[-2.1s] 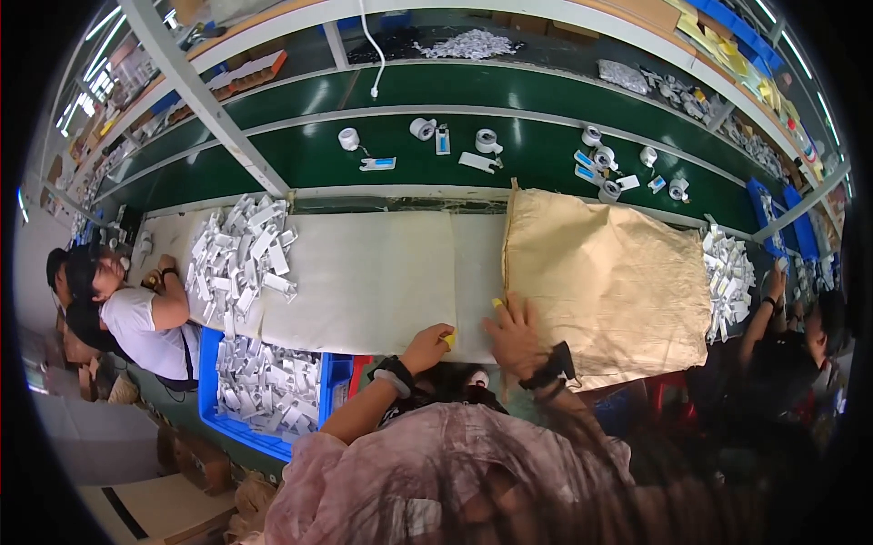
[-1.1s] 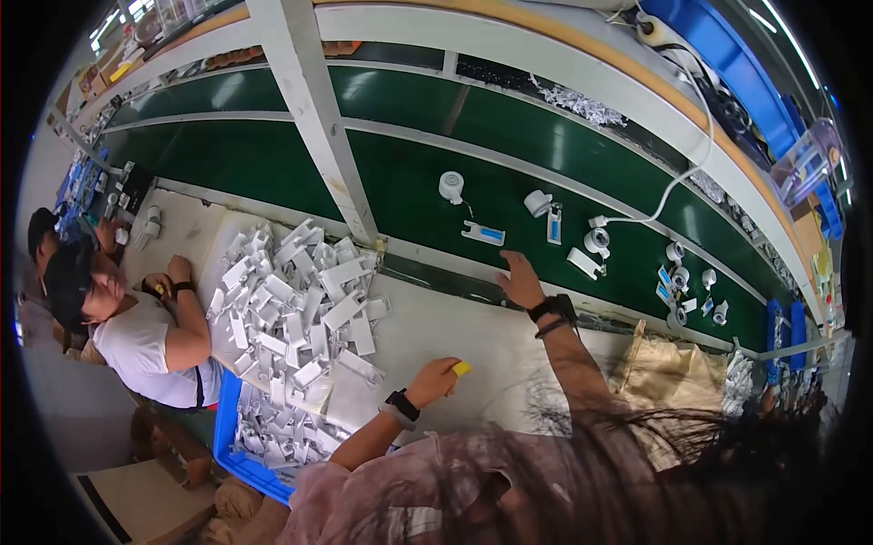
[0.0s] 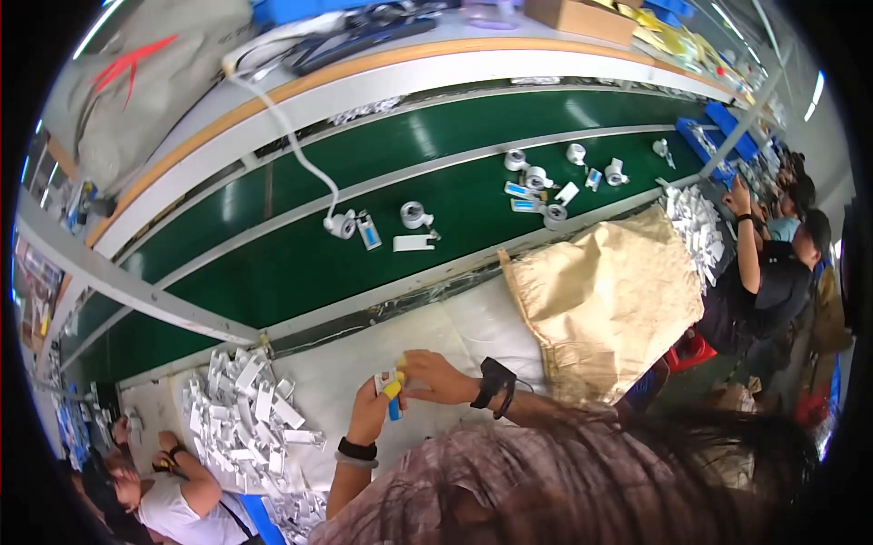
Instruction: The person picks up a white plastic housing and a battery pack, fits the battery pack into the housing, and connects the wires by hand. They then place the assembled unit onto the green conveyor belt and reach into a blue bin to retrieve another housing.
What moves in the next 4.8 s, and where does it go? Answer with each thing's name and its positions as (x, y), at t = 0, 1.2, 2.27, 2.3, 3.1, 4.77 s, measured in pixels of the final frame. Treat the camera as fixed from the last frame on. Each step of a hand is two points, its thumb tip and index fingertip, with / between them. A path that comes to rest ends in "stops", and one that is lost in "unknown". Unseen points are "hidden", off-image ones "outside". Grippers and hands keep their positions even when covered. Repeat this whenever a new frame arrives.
white housing with round head and blue battery: (391, 391) (412, 391) (400, 395) (399, 396) (380, 404) (233, 311)
white housing with round head and blue battery: (356, 229) (356, 229) (356, 229) (356, 229) (356, 229) (330, 280)
left hand: (389, 384)/(395, 376) (422, 396)/(422, 381) (420, 404)/(426, 385) (420, 404)/(425, 385) (422, 395)/(423, 384) (306, 299)/(287, 295)
right hand: (408, 387)/(401, 367) (440, 386)/(437, 381) (438, 391)/(433, 384) (438, 391)/(432, 384) (434, 392)/(427, 386) (342, 298)/(357, 293)

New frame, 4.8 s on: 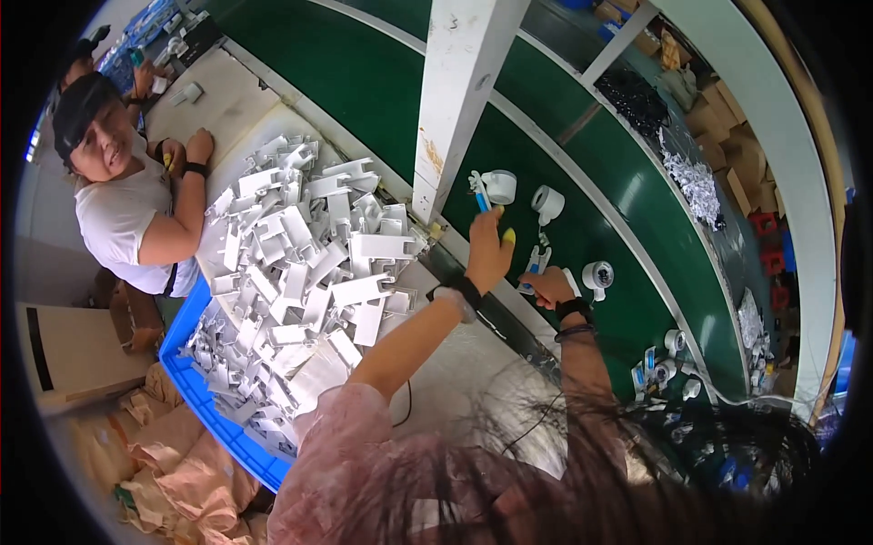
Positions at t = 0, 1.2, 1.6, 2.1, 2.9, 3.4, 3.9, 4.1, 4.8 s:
white housing with round head and blue battery: (490, 191) (460, 219) stops
white housing with round head and blue battery: (537, 252) hidden (446, 497) (490, 528) (499, 542) (498, 531) (496, 513) (496, 508) (490, 500)
left hand: (506, 237)/(497, 208) (455, 442)/(469, 427) (462, 433)/(469, 416) (482, 456)/(494, 437) (476, 466)/(497, 447) (490, 469)/(500, 438) (486, 456)/(498, 435) (486, 455)/(498, 435) (477, 455)/(490, 434)
right hand: (523, 275)/(537, 290) (487, 470)/(481, 467) (493, 446)/(503, 446) (497, 462)/(506, 459) (499, 468)/(503, 468) (500, 461)/(505, 460) (497, 457)/(503, 455) (499, 456)/(505, 453) (490, 459)/(494, 453)

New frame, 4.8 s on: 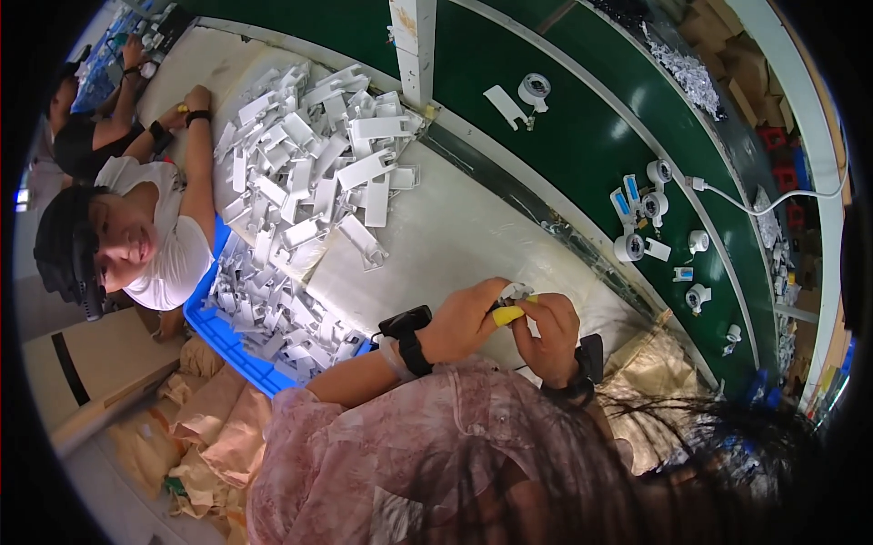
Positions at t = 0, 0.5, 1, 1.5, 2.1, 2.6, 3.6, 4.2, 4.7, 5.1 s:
white housing with round head and blue battery: (514, 297) (512, 285) (510, 279) (513, 283) (506, 289) (505, 301) (475, 33) (456, 36) stops
white housing with round head and blue battery: (520, 99) (520, 99) (520, 99) (520, 99) (520, 99) (520, 99) (520, 99) (439, 18) (464, 267) (465, 276)
left hand: (503, 312)/(514, 288) (502, 310)/(517, 289) (498, 305)/(510, 293) (500, 309)/(512, 289) (493, 317)/(511, 295) (500, 328)/(511, 306) (476, 208)/(480, 191) (469, 230)/(467, 214) (488, 289)/(497, 263) (489, 274)/(495, 265)
right hand: (518, 316)/(520, 302) (518, 314)/(518, 301) (515, 310)/(517, 296) (518, 314)/(519, 304) (515, 319)/(517, 307) (512, 331)/(515, 318) (530, 104)/(526, 79) (488, 92)/(493, 97) (518, 293)/(499, 291) (522, 278)/(525, 266)

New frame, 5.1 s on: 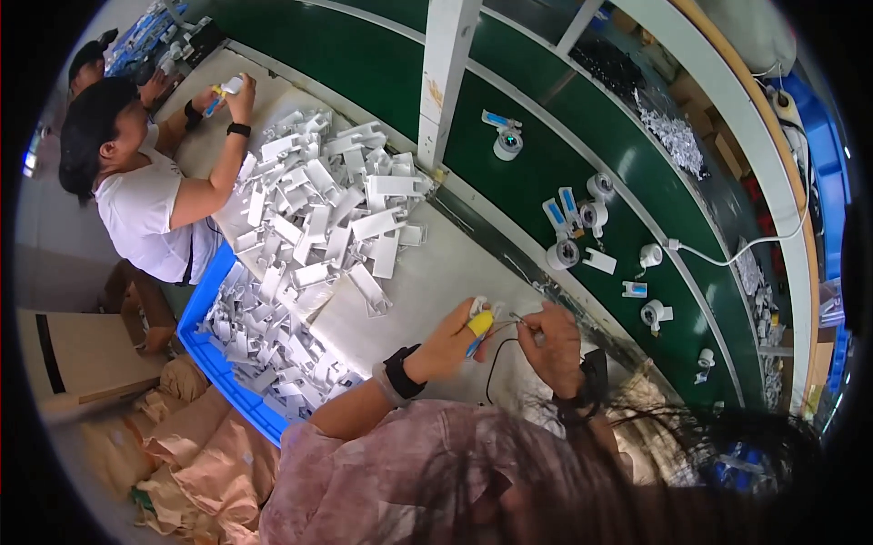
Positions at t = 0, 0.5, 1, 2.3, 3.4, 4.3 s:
white housing with round head and blue battery: (483, 322) (509, 337) (509, 349) (521, 347) (520, 346) (473, 105)
white housing with round head and blue battery: (559, 237) (559, 237) (559, 237) (559, 237) (559, 237) (508, 194)
left hand: (491, 327)/(496, 319) (489, 353)/(501, 332) (495, 366)/(508, 340) (512, 371)/(515, 329) (510, 367)/(518, 335) (448, 288)/(456, 276)
right hand: (518, 331)/(522, 320) (511, 355)/(517, 347) (515, 358)/(518, 353) (519, 365)/(523, 360) (515, 366)/(526, 355) (520, 192)/(536, 205)

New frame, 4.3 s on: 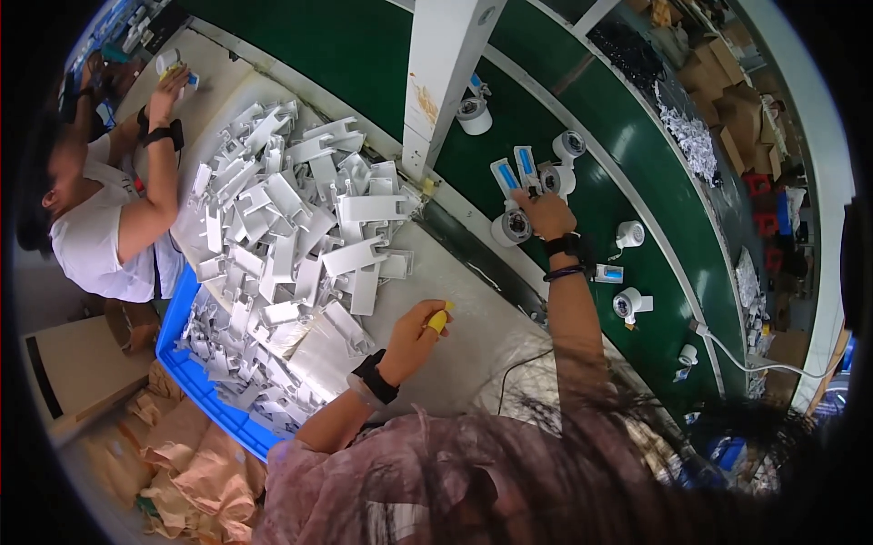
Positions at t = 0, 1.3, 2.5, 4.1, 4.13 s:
white housing with round head and blue battery: (510, 207) (492, 425) (534, 448) (545, 433) (548, 423)
left hand: (436, 321)/(445, 306) (477, 409)/(484, 375) (495, 413)/(517, 391) (502, 389)/(518, 368) (504, 383)/(519, 362)
right hand: (523, 196)/(540, 210) (505, 414)/(511, 409) (515, 411)/(522, 413) (514, 394)/(518, 394) (516, 387)/(521, 387)

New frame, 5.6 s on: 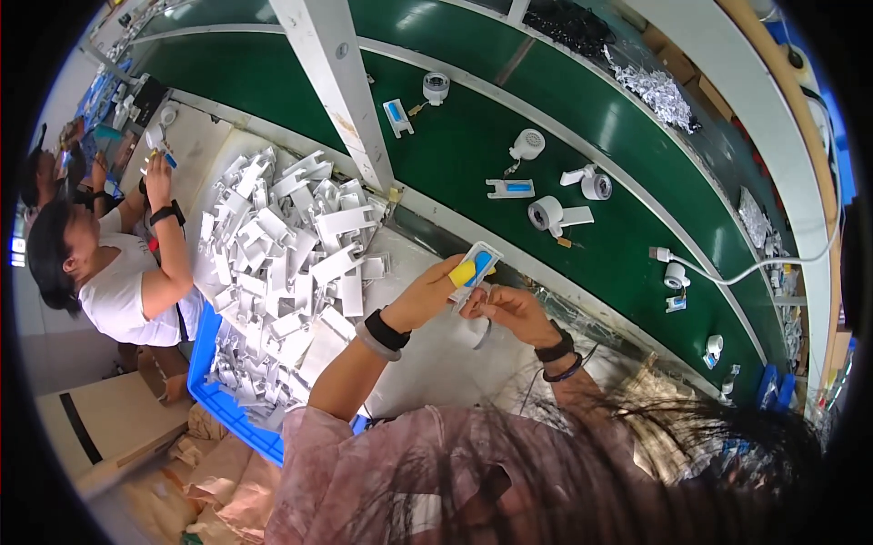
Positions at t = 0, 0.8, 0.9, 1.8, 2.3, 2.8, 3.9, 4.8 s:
white housing with round head and blue battery: (473, 275) (472, 472) (477, 462) (534, 369) (545, 363) (543, 355) (547, 358) (543, 351)
left hand: (462, 268)/(467, 258) (493, 400)/(504, 385) (490, 399)/(499, 384) (492, 350)/(504, 333) (492, 358)/(510, 346) (506, 359)/(512, 336) stops
right hand: (486, 312)/(481, 313) (508, 384)/(502, 380) (508, 384)/(503, 380) (515, 359)/(521, 353) (515, 358)/(519, 353) (515, 356)/(519, 349) (512, 365)/(515, 360) (510, 362)/(514, 355)

